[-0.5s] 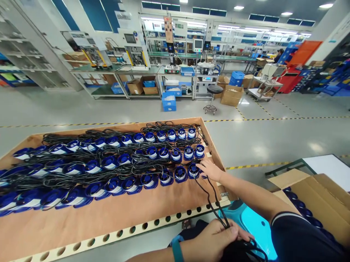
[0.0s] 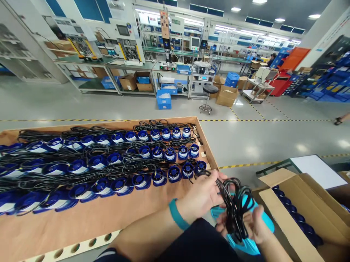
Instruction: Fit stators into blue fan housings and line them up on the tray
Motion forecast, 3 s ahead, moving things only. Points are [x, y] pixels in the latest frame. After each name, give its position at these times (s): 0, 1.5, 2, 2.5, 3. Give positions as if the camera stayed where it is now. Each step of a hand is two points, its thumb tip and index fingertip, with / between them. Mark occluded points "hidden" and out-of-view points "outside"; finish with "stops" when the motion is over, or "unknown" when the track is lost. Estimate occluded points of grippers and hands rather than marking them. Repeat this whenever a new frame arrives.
left hand: [218, 170]/[225, 179] [202, 171]/[201, 161] [198, 169]/[198, 166] unknown
right hand: [253, 204]/[221, 206] [197, 153]/[196, 148] [197, 153]/[196, 152] outside outside

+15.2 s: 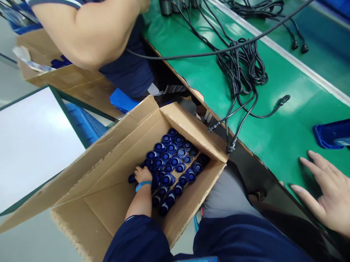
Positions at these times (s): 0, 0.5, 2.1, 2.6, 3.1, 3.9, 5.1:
blue fan housing: hidden hidden hidden hidden [337, 208] outside outside
blue fan housing: hidden hidden hidden hidden [310, 148] outside outside
right hand: [295, 184]/[300, 159] [294, 183]/[298, 158] [280, 181]/[289, 157] [295, 187]/[299, 167] outside outside outside

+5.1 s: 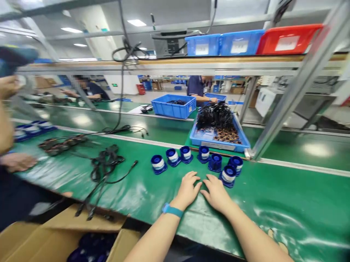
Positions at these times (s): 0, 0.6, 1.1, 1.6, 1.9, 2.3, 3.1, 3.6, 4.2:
bunch of stators with black cords: [106, 163] [107, 158] [103, 171] [121, 184] [156, 201] [177, 225] [164, 211] [201, 231] [201, 231]
copper-wound stator with black cord: hidden hidden hidden hidden hidden hidden [136, 156] [143, 163] [198, 185]
left hand: [201, 182]/[202, 181] [112, 170]/[108, 170] [102, 193]/[107, 184] [116, 216]/[124, 204] [153, 255]/[162, 239] outside/[194, 253] [139, 165]/[140, 155] [147, 167]/[150, 166] [203, 191]/[204, 193]
right hand: [204, 191]/[204, 182] [200, 181]/[201, 176] [201, 181]/[201, 177] [201, 181]/[201, 176] [196, 182]/[198, 176] [156, 220]/[165, 183] [163, 240]/[168, 211] [202, 203]/[202, 204] [279, 196]/[276, 192]

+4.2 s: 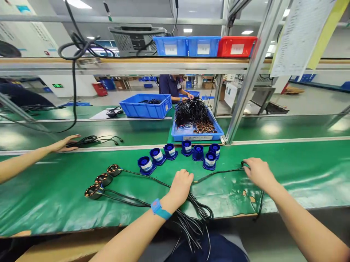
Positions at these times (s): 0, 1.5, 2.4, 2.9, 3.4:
blue fan housing: [209, 161] [199, 151] [191, 166] [187, 166] [184, 167]
copper-wound stator with black cord: [185, 177] [190, 178] [192, 161] [189, 162] [187, 165]
left hand: [190, 180]/[191, 181] [199, 153]/[196, 150] [195, 169]/[191, 161] [191, 168]/[188, 161] [192, 175]/[186, 162]
right hand: [246, 166]/[244, 164] [187, 179]/[184, 176] [191, 165]/[190, 155] [186, 167]/[190, 160] [185, 172]/[190, 162]

